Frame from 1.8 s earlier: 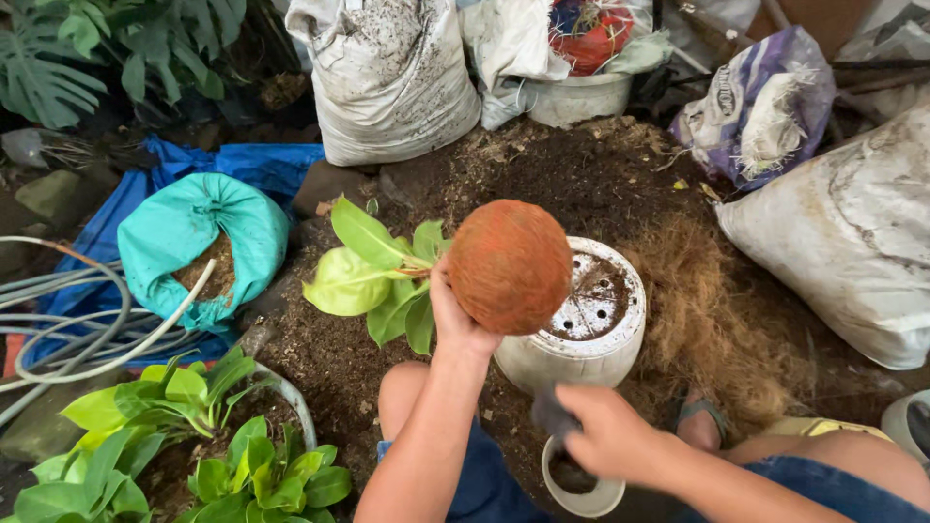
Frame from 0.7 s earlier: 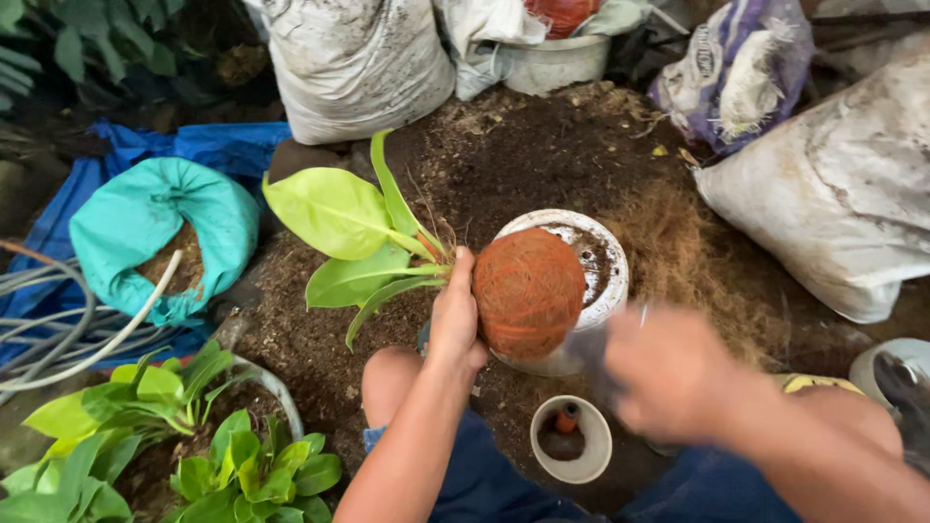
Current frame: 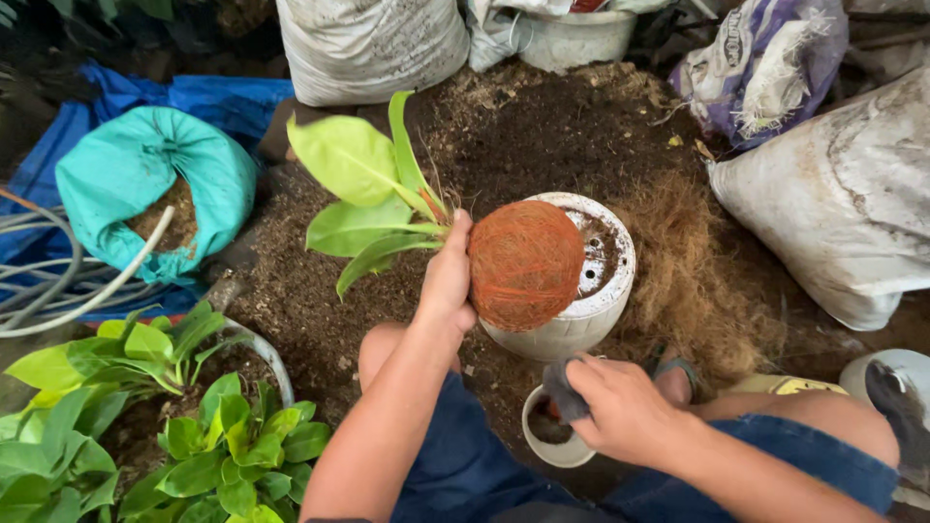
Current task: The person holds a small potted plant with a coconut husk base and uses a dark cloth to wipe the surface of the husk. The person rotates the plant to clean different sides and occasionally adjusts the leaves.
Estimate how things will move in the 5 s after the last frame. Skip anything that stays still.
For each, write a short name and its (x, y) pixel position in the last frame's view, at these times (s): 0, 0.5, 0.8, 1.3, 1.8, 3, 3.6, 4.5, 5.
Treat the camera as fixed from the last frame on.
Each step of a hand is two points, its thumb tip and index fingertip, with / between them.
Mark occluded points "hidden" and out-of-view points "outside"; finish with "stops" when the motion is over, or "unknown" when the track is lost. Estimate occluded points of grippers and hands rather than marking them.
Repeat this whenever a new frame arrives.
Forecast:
leafy plant with coconut husk ball: (516, 261) (559, 294) (535, 255) (558, 299) (525, 263) (535, 291) (523, 300) (567, 318) (511, 270)
dark cloth: (564, 389) (613, 167) (545, 381) (598, 206) (555, 383) (588, 169) (620, 290) (599, 200) (609, 402)
left hand: (461, 213)/(488, 225) (519, 233)/(524, 232) (473, 209)/(495, 217) (514, 242)/(519, 241) (451, 247)/(480, 235) (454, 259)/(504, 237) (450, 283)/(493, 237) (505, 259)/(557, 260) (453, 231)/(496, 229)
right hand: (571, 409)/(568, 380) (610, 190)/(602, 179) (556, 384)/(553, 370) (607, 228)/(587, 208) (562, 397)/(550, 382) (580, 195)/(569, 186) (638, 309)/(610, 282) (586, 223)/(580, 217) (625, 416)/(605, 389)

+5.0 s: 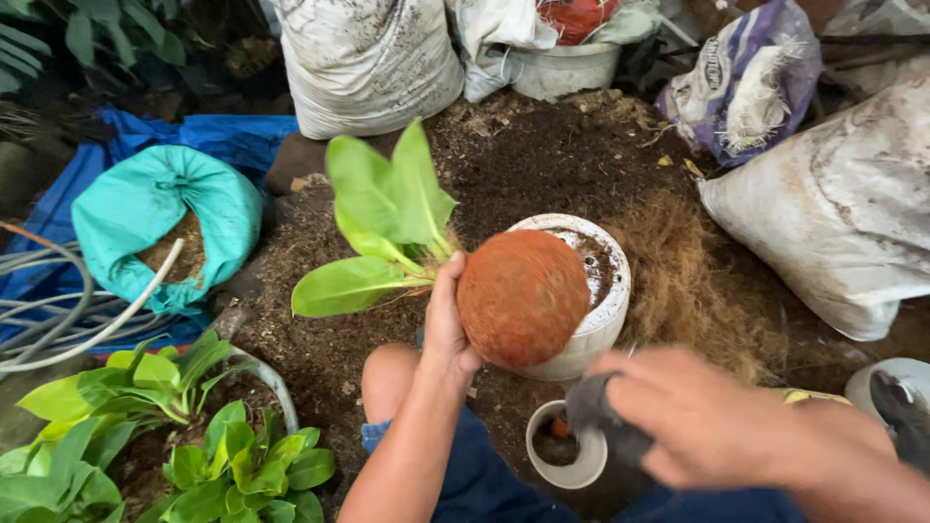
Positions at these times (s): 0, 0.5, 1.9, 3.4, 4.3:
leafy plant with coconut husk ball: (511, 293) (526, 304) (550, 347) (519, 298) (514, 300)
dark cloth: (603, 415) hidden (561, 260) (549, 418) (565, 405)
left hand: (456, 258)/(496, 255) (470, 257)/(518, 256) (505, 280)/(535, 288) (472, 250)/(496, 256) (467, 248)/(493, 254)
right hand: (619, 430)/(599, 403) (549, 361)/(541, 318) (555, 270)/(545, 262) (560, 430)/(552, 413) (566, 414)/(558, 399)

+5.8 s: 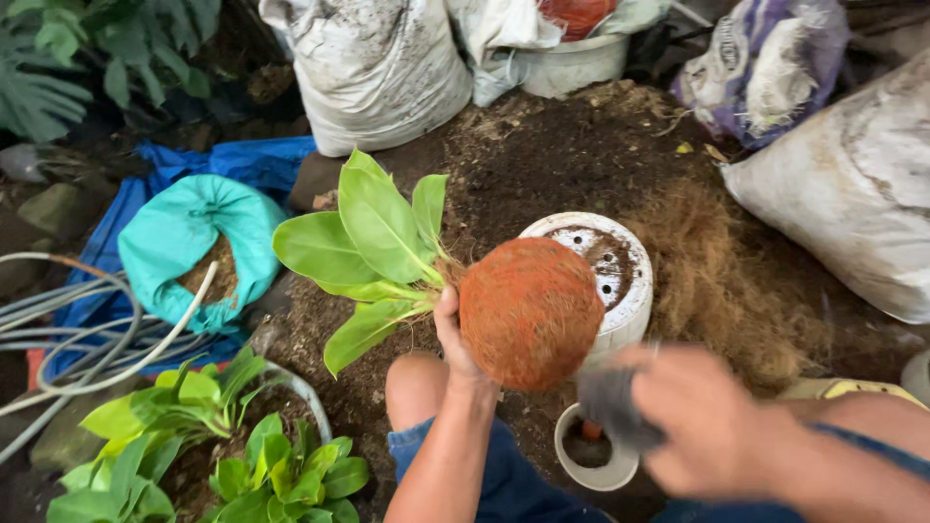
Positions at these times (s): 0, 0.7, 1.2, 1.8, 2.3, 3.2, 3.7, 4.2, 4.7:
leafy plant with coconut husk ball: (517, 309) (511, 306) (522, 318) (537, 329) (551, 343) (553, 348) (559, 342) (512, 324) (508, 328)
dark cloth: (616, 407) (608, 431) (563, 397) (570, 304) (577, 215) (580, 243) (581, 233) (621, 418) (585, 372)
left hand: (445, 291)/(491, 265) (443, 286)/(483, 262) (451, 289)/(492, 265) (460, 295)/(505, 269) (476, 306)/(520, 281) (478, 313)/(517, 278) (497, 291)/(543, 287) (460, 275)/(507, 275) (458, 274)/(498, 276)
right hand: (623, 412)/(602, 393) (608, 434)/(591, 409) (551, 381)/(543, 358) (543, 317)/(532, 299) (572, 240)/(569, 238) (576, 238)/(566, 231) (576, 257)/(565, 250) (632, 416)/(632, 399) (565, 387)/(555, 362)

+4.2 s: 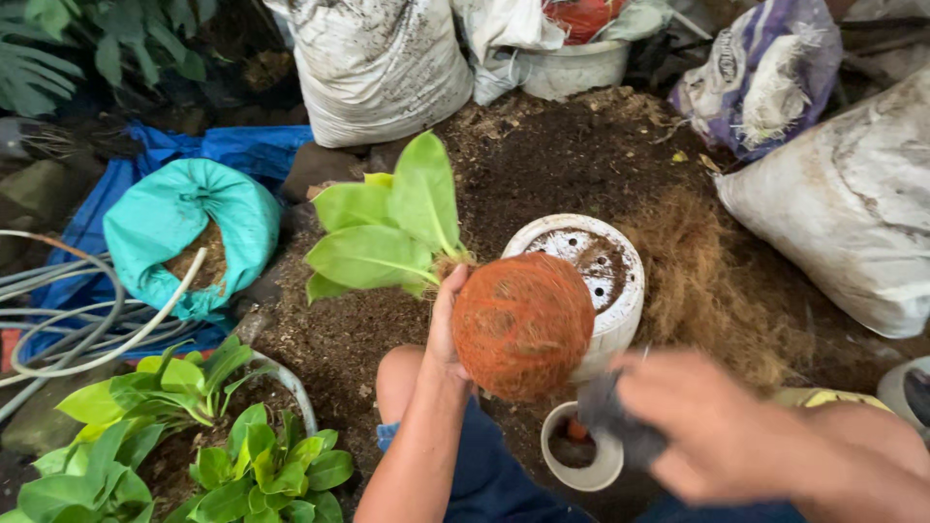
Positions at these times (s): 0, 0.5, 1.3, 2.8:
dark cloth: (618, 415) (582, 371) (587, 421) (601, 411)
right hand: (629, 414)/(629, 397) (562, 384)/(552, 360) (585, 426)/(577, 411) (601, 411)/(591, 397)

